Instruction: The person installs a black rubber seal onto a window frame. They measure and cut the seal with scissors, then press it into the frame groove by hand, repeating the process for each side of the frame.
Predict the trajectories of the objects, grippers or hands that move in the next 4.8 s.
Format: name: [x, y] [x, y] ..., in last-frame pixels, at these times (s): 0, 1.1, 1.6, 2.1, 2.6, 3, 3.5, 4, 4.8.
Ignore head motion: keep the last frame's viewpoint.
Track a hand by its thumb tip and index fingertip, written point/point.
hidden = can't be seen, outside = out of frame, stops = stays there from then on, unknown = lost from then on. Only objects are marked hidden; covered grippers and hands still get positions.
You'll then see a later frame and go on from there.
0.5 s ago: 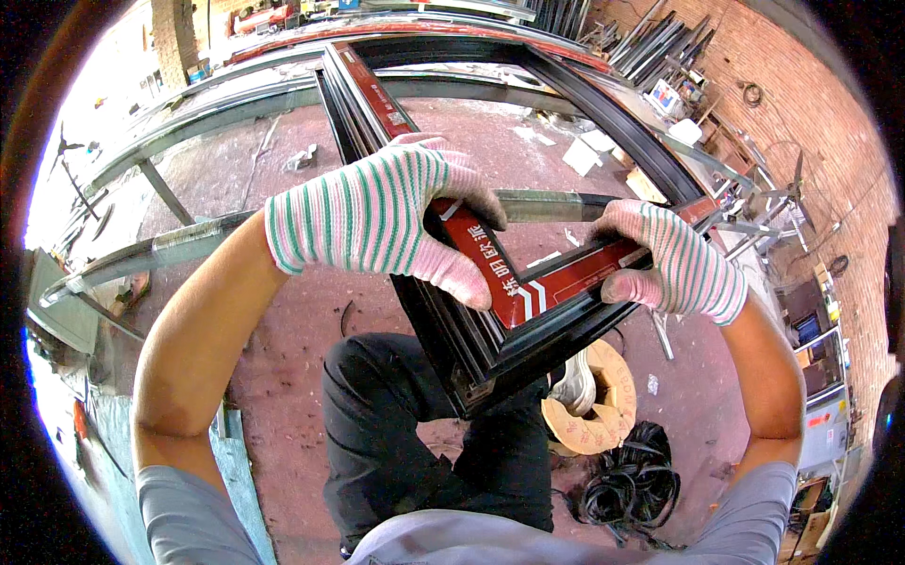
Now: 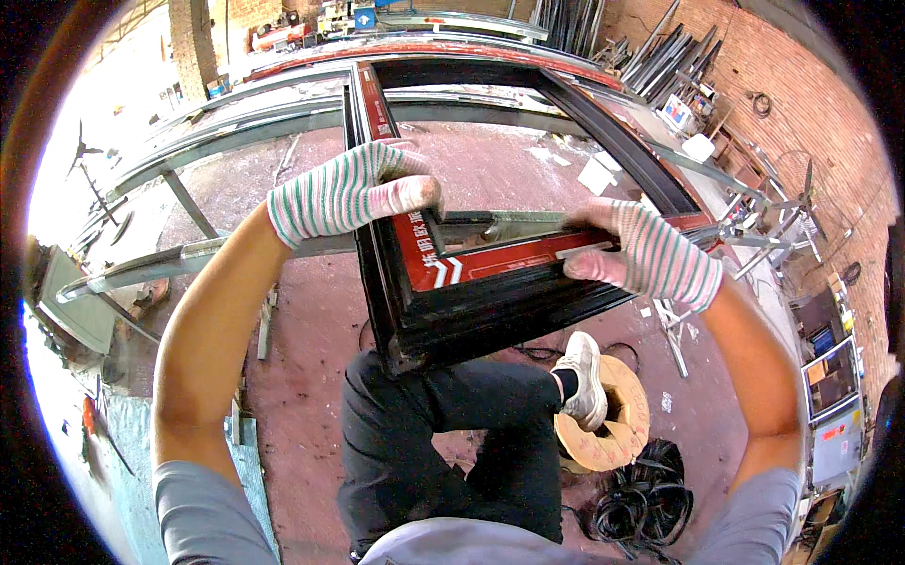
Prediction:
black window frame with red tape: [509, 212] [490, 204] [503, 211] [516, 209] [528, 208] [532, 210] stops
left hand: [437, 192]/[427, 214] [401, 155]/[384, 194] [399, 155]/[383, 191] [399, 155]/[379, 190] [396, 154]/[378, 188] [389, 149]/[374, 188] [387, 149]/[372, 187] [388, 148]/[375, 186] [378, 144]/[367, 187]
right hand: [564, 273]/[563, 235] [504, 255]/[527, 221] [539, 249]/[539, 218] [578, 242]/[574, 208] [597, 240]/[592, 205] [614, 239]/[610, 205] [637, 236]/[635, 210] [649, 234]/[648, 208] [645, 236]/[643, 209]

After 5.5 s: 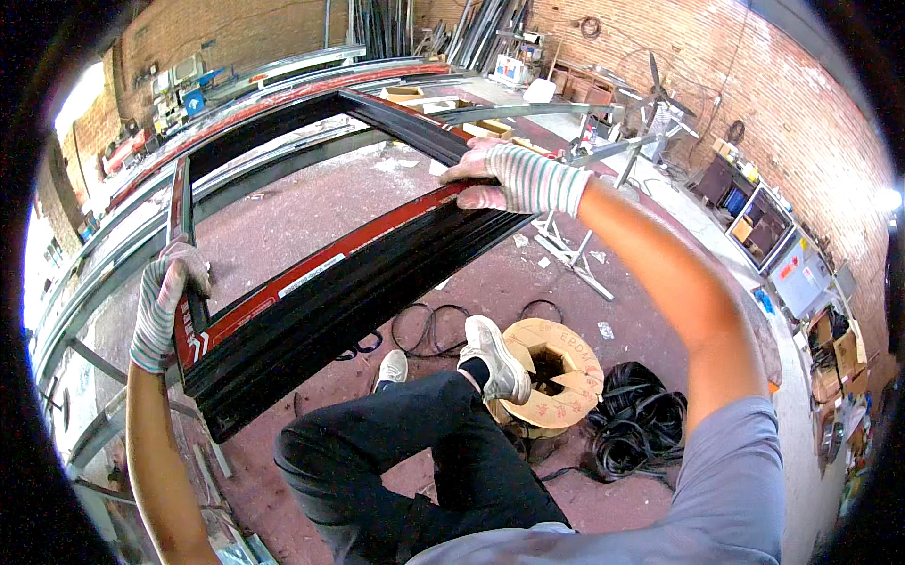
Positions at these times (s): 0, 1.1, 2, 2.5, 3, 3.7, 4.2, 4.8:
black window frame with red tape: [332, 240] [337, 237] [347, 219] [310, 244] [308, 244] [282, 231] [274, 204] [256, 228]
left hand: [179, 256]/[196, 289] [176, 262]/[196, 275] [180, 254]/[193, 281] [183, 251]/[200, 285] [182, 246]/[198, 263] [301, 529]/[253, 513] [304, 539]/[272, 542] [296, 543]/[270, 541]
right hand: [460, 202]/[448, 179] [498, 185]/[486, 164] [293, 291]/[304, 263] [366, 528]/[294, 472] outside [420, 244]/[402, 181] [419, 242]/[406, 193] [371, 275]/[354, 231]

